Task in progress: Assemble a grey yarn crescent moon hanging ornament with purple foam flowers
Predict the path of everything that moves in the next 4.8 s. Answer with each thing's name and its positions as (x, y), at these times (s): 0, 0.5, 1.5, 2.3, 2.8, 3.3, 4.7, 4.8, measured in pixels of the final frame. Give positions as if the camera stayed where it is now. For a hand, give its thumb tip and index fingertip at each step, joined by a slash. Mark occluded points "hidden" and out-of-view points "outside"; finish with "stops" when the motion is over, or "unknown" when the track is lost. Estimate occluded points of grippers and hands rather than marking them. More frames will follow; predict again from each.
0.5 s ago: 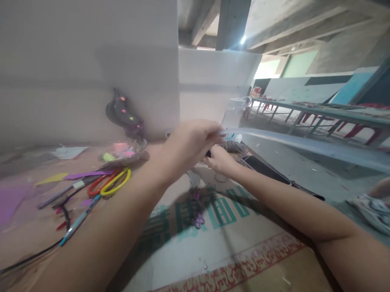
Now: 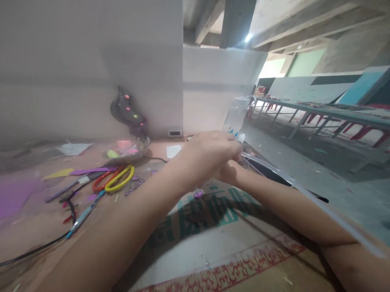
long translucent glue stick: (308, 138) (304, 134) (265, 148) (259, 142) (262, 141) stops
right hand: (199, 157)/(201, 158) (196, 161)/(200, 161) (214, 167)/(219, 173) (216, 174)/(222, 176) (216, 174)/(217, 175) stops

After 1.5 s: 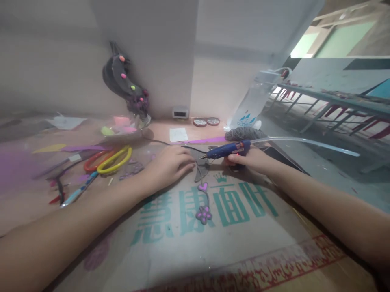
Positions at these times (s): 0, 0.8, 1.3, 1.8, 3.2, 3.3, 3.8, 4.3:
blue hot glue gun: (228, 150) (230, 157) stops
long translucent glue stick: (305, 140) (296, 133) (301, 131) (303, 131) (303, 131) (303, 130) (304, 132) (305, 137)
left hand: (194, 166)/(195, 166) (192, 173)/(193, 175) (190, 174)/(192, 178) stops
right hand: (226, 159)/(229, 165) (227, 166)/(233, 169) stops

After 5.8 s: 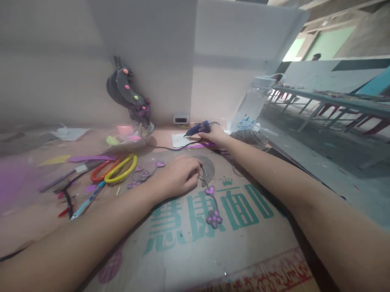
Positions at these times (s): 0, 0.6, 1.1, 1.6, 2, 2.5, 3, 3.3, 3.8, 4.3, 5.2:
left hand: (195, 175)/(198, 178) (191, 177)/(203, 176) (199, 169)/(198, 171) (191, 162)/(202, 157) (202, 172)/(202, 172) (202, 170)/(201, 173) (206, 168)/(204, 169) (204, 167)/(203, 170) (203, 167)/(204, 169) (208, 163)/(207, 161) (207, 165)/(207, 163)
right hand: (198, 135)/(202, 135) (226, 195)/(218, 191) (221, 205)/(210, 198) (220, 204)/(210, 198) (221, 203)/(211, 198) (221, 203)/(211, 198) (222, 200)/(212, 196) (222, 200)/(211, 197) (222, 195)/(213, 193) stops

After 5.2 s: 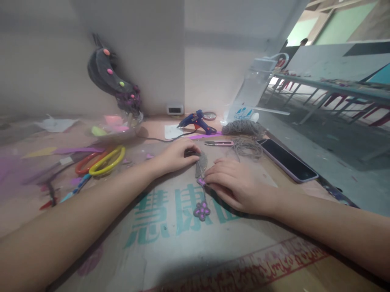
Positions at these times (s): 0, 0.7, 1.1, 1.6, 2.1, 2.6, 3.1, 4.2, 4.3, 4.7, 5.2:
small pink thread snips: (219, 144) (217, 143) (216, 119) (213, 159) (213, 159) (212, 164) (213, 160) stops
right hand: (213, 187)/(204, 186) (221, 142)/(220, 142) (222, 123)/(219, 122) (218, 160)/(216, 162) (218, 160)/(215, 161) (215, 165)/(213, 163) (218, 161)/(215, 161) (215, 161)/(214, 160) (215, 161)/(213, 160) (215, 159)/(213, 159) (218, 159)/(214, 160)

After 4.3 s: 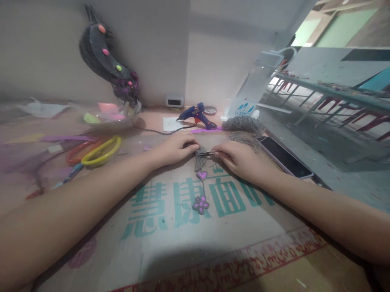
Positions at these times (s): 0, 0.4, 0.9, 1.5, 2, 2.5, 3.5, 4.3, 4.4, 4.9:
small pink thread snips: (211, 152) (211, 151) (212, 153) (211, 156) (211, 158) (212, 160) (218, 145) (217, 144) (217, 145) (220, 140)
left hand: (199, 147)/(199, 150) (197, 145)/(200, 149) (199, 152)/(201, 151) (199, 152)/(201, 151) (199, 152)/(200, 151) (199, 152)/(199, 151) (196, 141)/(202, 140) (198, 138)/(196, 140) (197, 135)/(195, 139) (208, 155)/(209, 137)
right hand: (215, 155)/(212, 155) (215, 154)/(212, 153) (218, 153)/(214, 154) (217, 157)/(213, 156) (216, 158)/(213, 158) (217, 160)/(214, 160) (224, 146)/(219, 147) (223, 147)/(219, 148) (223, 147)/(218, 148) (226, 144)/(221, 150)

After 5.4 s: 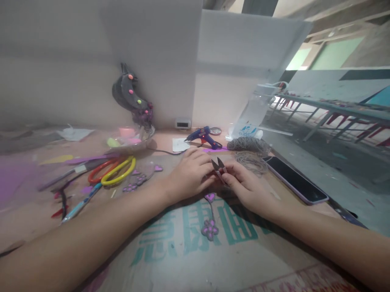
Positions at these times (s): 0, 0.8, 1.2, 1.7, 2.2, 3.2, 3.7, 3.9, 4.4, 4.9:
grey yarn crescent moon with purple flower pendant: (210, 187) (206, 172) (208, 173) (208, 161) (190, 130) (183, 153) (182, 157) (184, 158) (186, 153) (188, 152)
small pink thread snips: (221, 169) (235, 156) (226, 163) (227, 169) (226, 170) (224, 174) stops
left hand: (217, 176)/(216, 173) (189, 142)/(186, 154) (204, 166)/(202, 159) (201, 154)/(199, 150) (179, 120)/(174, 112) (179, 168)/(183, 171) (181, 169)/(181, 177) (181, 170)/(181, 178) (185, 174)/(186, 173) (182, 169)/(187, 173)
right hand: (223, 173)/(217, 174) (236, 158)/(233, 165) (230, 166)/(223, 163) (231, 163)/(226, 153) (207, 152)/(204, 161) (189, 171)/(193, 179) (187, 175)/(189, 180) (186, 177)/(187, 181) (189, 172)/(187, 176) (189, 171)/(188, 174)

